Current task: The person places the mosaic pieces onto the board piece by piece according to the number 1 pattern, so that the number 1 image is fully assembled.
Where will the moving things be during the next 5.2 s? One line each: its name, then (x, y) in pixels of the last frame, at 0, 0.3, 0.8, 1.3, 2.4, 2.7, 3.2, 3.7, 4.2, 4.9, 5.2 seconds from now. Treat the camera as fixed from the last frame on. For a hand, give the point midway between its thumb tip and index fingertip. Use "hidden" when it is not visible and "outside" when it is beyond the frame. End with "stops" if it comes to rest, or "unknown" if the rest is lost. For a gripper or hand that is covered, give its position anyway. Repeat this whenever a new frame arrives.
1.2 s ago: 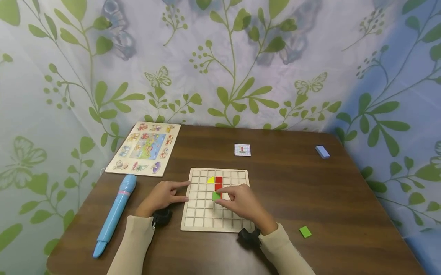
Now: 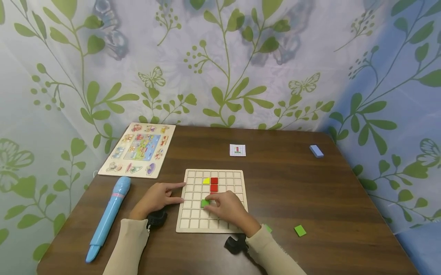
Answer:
green square mosaic tile: (267, 228) (267, 228) (267, 228) (267, 228) (267, 228) (267, 228) (267, 228) (267, 230) (269, 229) (268, 223) (258, 213)
right hand: (207, 205) (206, 206) (206, 206) (222, 199) (274, 234) (273, 235) (272, 235) (273, 234) (275, 232) (274, 227) (264, 217)

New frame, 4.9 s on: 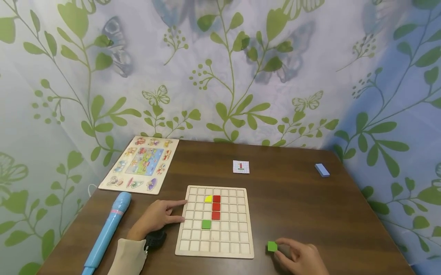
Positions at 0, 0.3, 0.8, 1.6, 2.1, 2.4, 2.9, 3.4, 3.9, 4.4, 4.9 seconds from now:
green square mosaic tile: (272, 246) (262, 234) (245, 223) (222, 221) (220, 221) (218, 223) (216, 223) stops
right hand: (279, 250) (268, 238) (251, 225) (227, 224) (225, 225) (223, 225) (220, 226) (222, 222) (243, 215) (289, 233) (313, 255)

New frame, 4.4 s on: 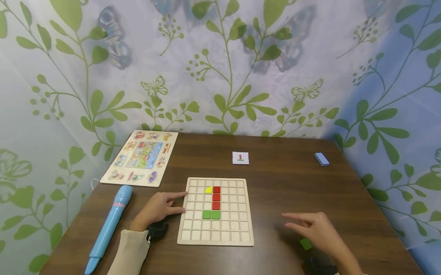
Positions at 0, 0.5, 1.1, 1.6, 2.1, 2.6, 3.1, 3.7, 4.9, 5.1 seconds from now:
green square mosaic tile: (306, 244) (306, 244) (306, 244) (306, 245) (306, 244) (306, 236) (297, 222) (268, 204) (226, 213) (225, 214)
right hand: (289, 222) (313, 243) (312, 245) (313, 247) (312, 246) (312, 238) (303, 225) (274, 207) (230, 216) (228, 218)

